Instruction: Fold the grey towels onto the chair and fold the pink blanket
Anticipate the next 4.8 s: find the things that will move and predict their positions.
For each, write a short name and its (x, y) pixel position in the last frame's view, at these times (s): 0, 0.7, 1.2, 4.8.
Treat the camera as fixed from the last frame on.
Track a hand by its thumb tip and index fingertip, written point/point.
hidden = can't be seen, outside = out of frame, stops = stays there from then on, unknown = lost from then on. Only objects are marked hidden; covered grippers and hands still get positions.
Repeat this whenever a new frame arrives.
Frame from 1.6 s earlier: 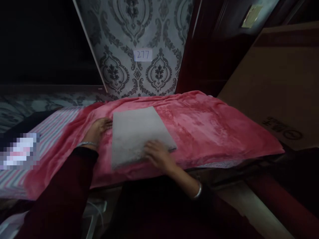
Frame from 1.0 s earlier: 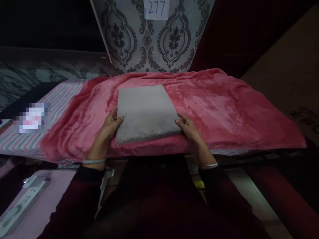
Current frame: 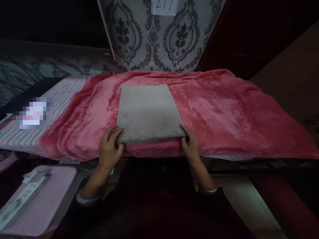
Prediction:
left hand: (120, 142)/(123, 130) (116, 143)/(119, 138) (121, 138)/(117, 128) (139, 85)/(139, 89)
right hand: (183, 137)/(179, 126) (184, 135)/(182, 131) (180, 131)/(181, 126) (176, 88)/(173, 94)

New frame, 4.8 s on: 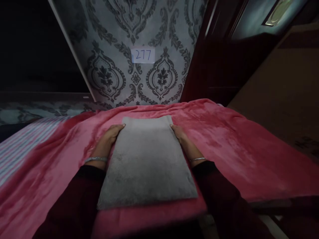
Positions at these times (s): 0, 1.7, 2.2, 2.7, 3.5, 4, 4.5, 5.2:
left hand: (127, 124)/(127, 128) (126, 132)/(121, 132) (127, 130)/(122, 133) (124, 126)/(123, 129) unknown
right hand: (168, 123)/(165, 129) (170, 130)/(171, 131) (169, 129)/(171, 131) (170, 124)/(172, 130) (173, 125)/(173, 130) (172, 127)/(170, 130) (172, 125)/(172, 131) (177, 145)/(176, 149)

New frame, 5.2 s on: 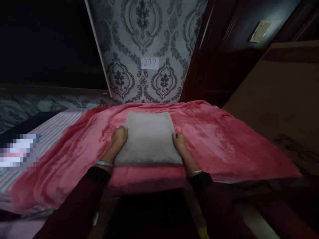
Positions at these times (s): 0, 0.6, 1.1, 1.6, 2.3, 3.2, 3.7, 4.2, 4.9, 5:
left hand: (130, 128)/(125, 131) (125, 130)/(123, 132) (123, 142)/(122, 144) (123, 146)/(119, 144) (123, 149)/(119, 142) (122, 164)/(121, 147) (117, 164)/(122, 157) stops
right hand: (173, 134)/(172, 137) (173, 134)/(171, 137) (175, 144)/(173, 148) (174, 146)/(174, 145) (176, 151)/(175, 146) (180, 164)/(181, 151) (181, 163)/(178, 156) (181, 164)/(178, 156) (181, 165)/(178, 158) (181, 166)/(176, 158)

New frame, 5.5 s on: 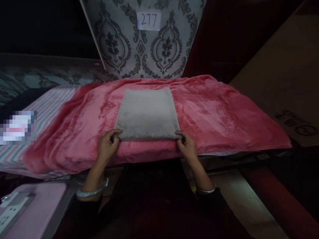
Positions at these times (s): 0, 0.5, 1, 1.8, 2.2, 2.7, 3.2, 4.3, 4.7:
left hand: (117, 136)/(121, 132) (141, 136)/(143, 124) (152, 133)/(153, 122) (156, 137)/(155, 125) (153, 140)/(156, 130) (155, 144)/(157, 135) (155, 145)/(157, 136) (150, 145)/(151, 132) (137, 143)/(138, 130)
right hand: (179, 139)/(174, 133) (178, 133)/(177, 127) (167, 126)/(164, 117) (161, 132)/(158, 122) (161, 129)/(156, 123) (148, 114)/(143, 107) (151, 98)/(149, 95) (135, 100)/(134, 96) (123, 120)/(118, 112)

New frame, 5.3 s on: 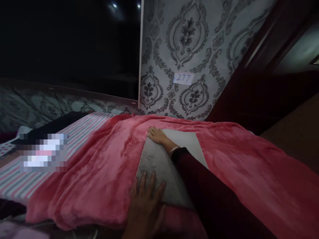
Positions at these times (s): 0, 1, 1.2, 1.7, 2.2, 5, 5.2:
grey towel: (171, 163) (171, 163) (171, 163) (171, 163) (171, 163) (226, 199) outside
left hand: (162, 202)/(165, 183) (209, 220)/(210, 199) (204, 218)/(207, 199) (208, 221)/(210, 200) (198, 213)/(201, 195) unknown
right hand: (146, 134)/(147, 129) (184, 153)/(179, 143) (182, 140)/(179, 134) (191, 135)/(193, 129) (221, 194)/(215, 179) outside unknown

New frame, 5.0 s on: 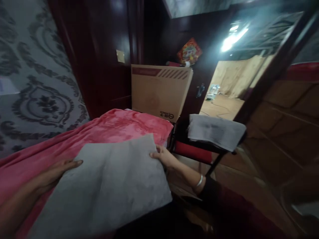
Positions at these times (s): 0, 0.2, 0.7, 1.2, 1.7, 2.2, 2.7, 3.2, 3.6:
grey towel: (110, 183) (151, 157) (222, 120) (217, 121) (215, 126) stops
right hand: (150, 155)/(149, 150) (181, 130)/(178, 126) unknown

